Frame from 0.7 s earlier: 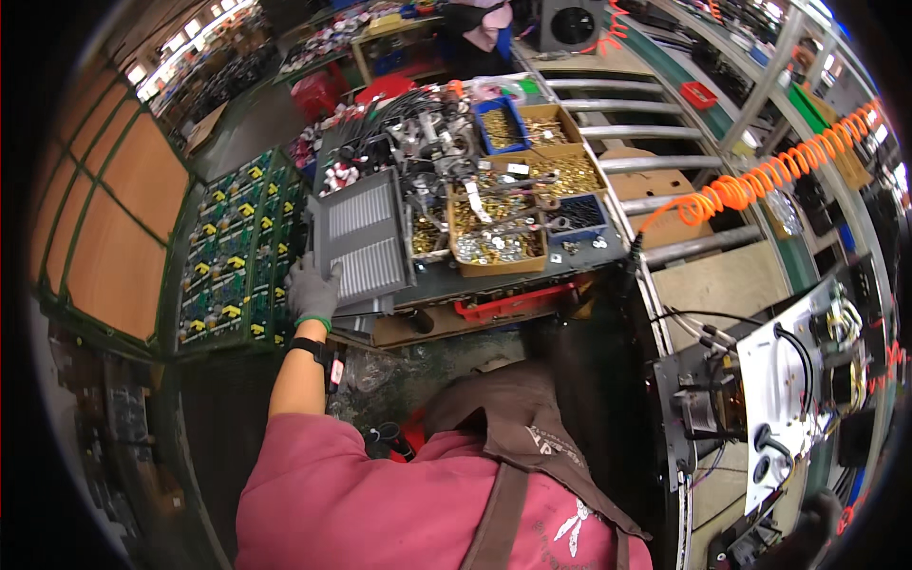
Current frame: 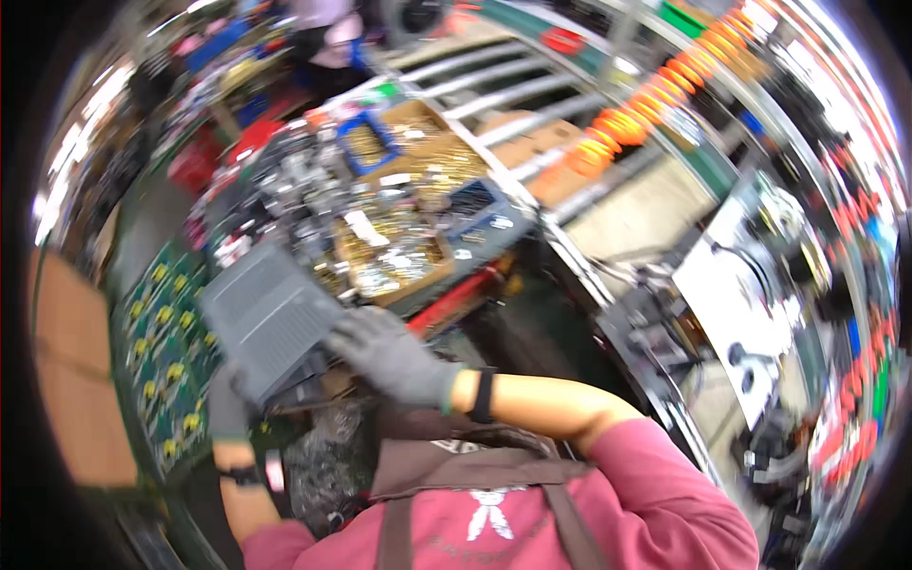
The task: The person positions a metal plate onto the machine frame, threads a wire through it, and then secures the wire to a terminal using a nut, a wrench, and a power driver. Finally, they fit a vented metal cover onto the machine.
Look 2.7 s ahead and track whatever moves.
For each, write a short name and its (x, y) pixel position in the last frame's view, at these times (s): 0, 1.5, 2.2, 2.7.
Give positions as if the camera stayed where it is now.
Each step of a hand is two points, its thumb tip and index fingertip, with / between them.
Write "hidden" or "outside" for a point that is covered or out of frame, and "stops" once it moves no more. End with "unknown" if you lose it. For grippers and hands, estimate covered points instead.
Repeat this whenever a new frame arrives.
dark gray vented metal cover: (271, 319) (592, 414) (624, 381) (575, 378)
left hand: (240, 370)/(248, 363) (579, 315)/(584, 312) (579, 332)/(587, 330) (584, 306)/(593, 309)
right hand: (361, 366)/(333, 334) (636, 450)/(642, 439) (661, 432)/(667, 417) (792, 477)/(799, 470)

